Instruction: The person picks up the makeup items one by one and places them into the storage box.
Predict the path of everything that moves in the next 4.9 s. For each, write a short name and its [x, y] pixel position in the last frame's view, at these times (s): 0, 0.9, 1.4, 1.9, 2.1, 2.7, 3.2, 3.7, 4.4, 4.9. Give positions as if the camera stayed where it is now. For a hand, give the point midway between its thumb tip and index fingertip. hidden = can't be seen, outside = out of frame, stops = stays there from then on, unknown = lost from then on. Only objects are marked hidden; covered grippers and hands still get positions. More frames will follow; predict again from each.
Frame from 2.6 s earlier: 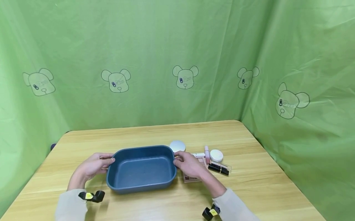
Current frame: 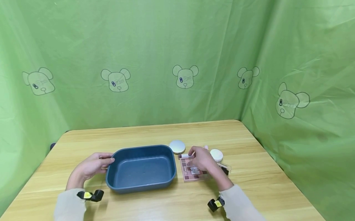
right hand: [197, 160] [198, 165] [198, 166] [201, 166] [201, 166] [201, 166] [202, 164] [202, 163] [204, 159] [205, 159]

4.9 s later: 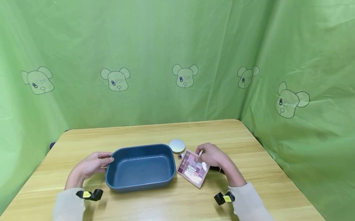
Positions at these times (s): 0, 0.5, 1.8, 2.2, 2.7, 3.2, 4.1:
pink eyeshadow palette: [193, 169] [194, 166] [195, 150] [193, 147] [186, 144] [178, 147] [166, 151]
right hand: [205, 158] [205, 156] [210, 142] [208, 139] [202, 138] [194, 141] [182, 144]

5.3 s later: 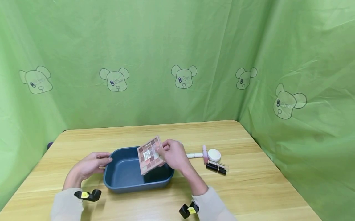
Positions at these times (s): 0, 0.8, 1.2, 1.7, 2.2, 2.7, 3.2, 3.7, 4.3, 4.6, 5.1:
pink eyeshadow palette: [151, 155] [140, 157] [136, 158] [133, 160] [129, 161] [127, 163] [126, 166] [126, 167] stops
right hand: [166, 148] [155, 150] [151, 150] [148, 151] [145, 153] [143, 155] [142, 159] [141, 160] [145, 160] stops

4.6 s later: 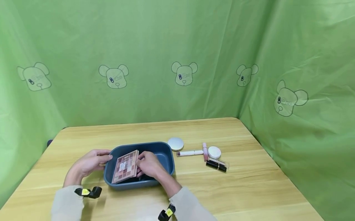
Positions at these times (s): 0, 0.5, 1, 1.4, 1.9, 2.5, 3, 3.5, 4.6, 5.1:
right hand: [145, 159] [147, 159] [148, 160] [147, 163] [148, 162] [147, 160] [146, 160] [147, 160] [156, 151] [163, 149]

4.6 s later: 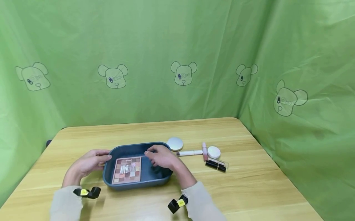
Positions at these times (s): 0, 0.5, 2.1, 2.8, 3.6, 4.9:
right hand: [155, 152] [162, 149] [196, 136] [211, 136] [219, 143] [219, 151]

